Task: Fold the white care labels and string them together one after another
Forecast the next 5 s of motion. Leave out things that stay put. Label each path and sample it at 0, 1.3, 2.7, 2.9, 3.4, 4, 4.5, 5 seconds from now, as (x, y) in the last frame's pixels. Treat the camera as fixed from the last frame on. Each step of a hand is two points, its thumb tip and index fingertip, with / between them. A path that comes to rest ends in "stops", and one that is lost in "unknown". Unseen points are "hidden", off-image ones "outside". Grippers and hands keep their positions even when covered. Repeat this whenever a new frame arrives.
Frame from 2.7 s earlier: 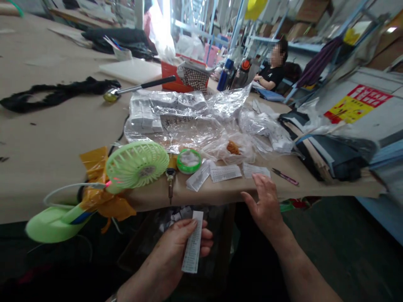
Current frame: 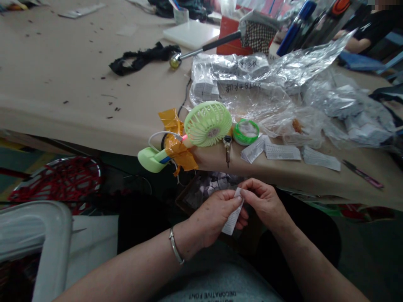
white care label: (234, 212) (221, 207) (227, 176) (226, 174) hidden hidden hidden hidden
white care label: hidden hidden hidden hidden hidden (253, 148) (251, 180) (240, 197)
left hand: (247, 197)/(247, 208) (236, 192)/(236, 203) (224, 170)/(229, 178) (224, 168)/(228, 176) (219, 178)/(224, 179) (223, 190)/(228, 191) (252, 176)/(258, 181) (246, 187)/(248, 193)
right hand: (241, 191)/(240, 195) (234, 190)/(231, 185) (231, 170)/(229, 173) (231, 168)/(229, 172) (253, 158)/(247, 156) (250, 172)/(251, 158) (256, 199)/(249, 198) (277, 149)/(278, 136)

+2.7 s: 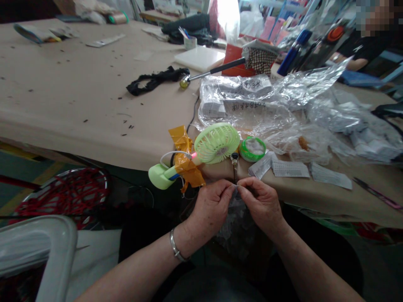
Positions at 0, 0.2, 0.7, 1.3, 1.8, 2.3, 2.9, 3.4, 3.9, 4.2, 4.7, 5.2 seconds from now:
white care label: hidden hidden hidden (261, 165) (260, 199) (249, 216) (246, 220) (244, 219) (244, 221) (245, 223) (244, 225) (259, 221)
white care label: hidden hidden hidden hidden hidden hidden hidden (287, 175) (287, 175) (287, 175) (285, 177) (257, 211)
left hand: (233, 188)/(238, 196) (233, 186)/(237, 194) (228, 196)/(232, 196) (231, 208)/(236, 209) (262, 195)/(268, 201) (255, 206)/(257, 212) (254, 208)/(255, 215) (253, 209)/(251, 214) (253, 211)/(251, 215) (254, 212)/(252, 217) (252, 214)/(252, 220) (272, 211)/(274, 211)
right hand: (239, 188)/(238, 191) (239, 186)/(238, 190) (262, 178)/(257, 175) (259, 190)/(259, 176) (267, 220)/(259, 219) (285, 167)/(285, 153) (282, 173)/(286, 160) (324, 170)/(325, 159) (325, 177)/(324, 163) (331, 181)/(331, 167) (286, 188)/(281, 182) (271, 227)/(265, 226)

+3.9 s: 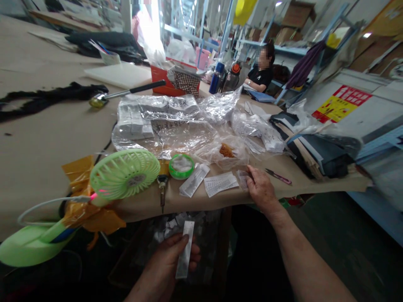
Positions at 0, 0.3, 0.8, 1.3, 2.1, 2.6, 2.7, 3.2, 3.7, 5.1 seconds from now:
white care label: (184, 250) (185, 251) (184, 256) (191, 246) (190, 244) (192, 254) (192, 253) (184, 262) (178, 251) (175, 299)
white care label: (221, 184) (221, 184) (220, 186) (197, 232) hidden hidden hidden hidden hidden hidden
white care label: hidden hidden (252, 181) (252, 181) (252, 181) (252, 181) (253, 183) (184, 246) hidden hidden
left hand: (193, 233)/(194, 238) (193, 235)/(194, 240) (191, 238)/(194, 244) (203, 230)/(206, 228) (197, 230)/(195, 233) (201, 235)/(200, 236) (200, 236)/(200, 236) (203, 242)/(202, 237) (186, 236)/(182, 241) (195, 271)/(194, 292)
right hand: (248, 177)/(245, 165) (248, 181)/(247, 169) (217, 198)/(212, 194) (202, 248)/(195, 251) (191, 266)/(183, 267) (247, 200)/(245, 190) (249, 197)/(247, 191) (194, 269)/(184, 275) (186, 272)/(177, 277) (185, 279)/(178, 265)

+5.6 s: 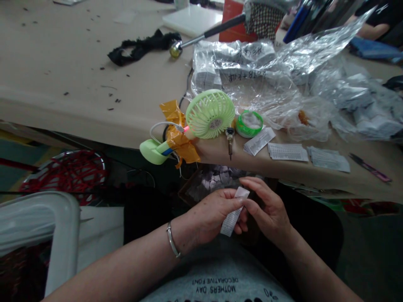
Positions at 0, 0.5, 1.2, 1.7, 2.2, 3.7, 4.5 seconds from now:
white care label: (234, 211) (231, 215) (226, 213) (227, 204) (227, 171) (226, 175) hidden
white care label: hidden hidden hidden hidden hidden (258, 138) (254, 168)
left hand: (251, 201)/(250, 206) (248, 203)/(249, 210) (243, 196)/(241, 207) (239, 192)/(237, 209) (228, 173)/(233, 179) (225, 176)/(231, 180) (249, 163)/(259, 172)
right hand: (244, 201)/(240, 183) (241, 201)/(238, 181) (237, 190)/(236, 195) (234, 188)/(235, 193) (233, 171)/(232, 175) (251, 165)/(249, 155) (257, 183)/(251, 183)

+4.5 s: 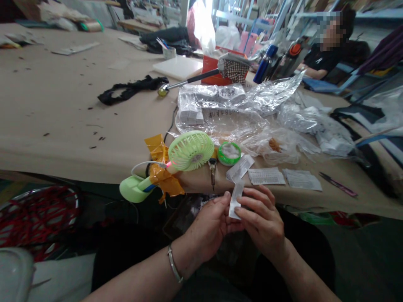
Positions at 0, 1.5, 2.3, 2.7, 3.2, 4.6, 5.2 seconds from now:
white care label: (236, 200) (237, 222) (236, 226) (240, 228) (233, 233) (228, 243) (221, 237)
white care label: (266, 176) (241, 219) hidden hidden hidden hidden hidden
white care label: (302, 180) (302, 180) (302, 180) (303, 179) (242, 226) hidden hidden
left hand: (232, 194)/(242, 202) (249, 207)/(251, 210) (247, 211)/(251, 215) (248, 214)/(250, 219) (247, 216)/(248, 220) (242, 227)/(243, 240) (235, 223)/(236, 231)
right hand: (241, 214)/(235, 215) (245, 229)/(237, 233) (270, 217)/(266, 205) (296, 197)/(292, 187) (250, 241)/(242, 243) (240, 237)/(227, 215) (231, 225)/(228, 206)

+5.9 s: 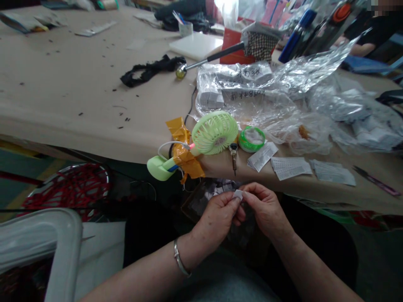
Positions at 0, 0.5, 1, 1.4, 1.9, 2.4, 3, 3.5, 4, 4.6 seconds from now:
white care label: (237, 197) (235, 186) (235, 184) (233, 181) (214, 189) hidden hidden hidden hidden hidden
white care label: hidden hidden hidden hidden (261, 154) (262, 155) (260, 180) (253, 202) (258, 207) (257, 207)
white care label: hidden hidden hidden hidden hidden hidden (296, 163) (294, 165) (274, 195) (264, 205)
left hand: (244, 199)/(247, 212) (234, 183)/(239, 185) (232, 179)/(236, 184) (231, 176)/(235, 181) (221, 188)/(225, 182) (225, 195)/(230, 196) (256, 182)/(265, 191) (264, 191)/(265, 193) (269, 194)/(275, 195) (267, 195)/(269, 198)
right hand: (242, 194)/(243, 197) (238, 182)/(236, 183) (239, 179)/(237, 181) (238, 176)/(237, 180) (258, 164)/(253, 156) (266, 170)/(266, 165) (267, 195)/(261, 195) (288, 180)/(284, 173) (275, 210)/(268, 208) (265, 221)/(260, 213)

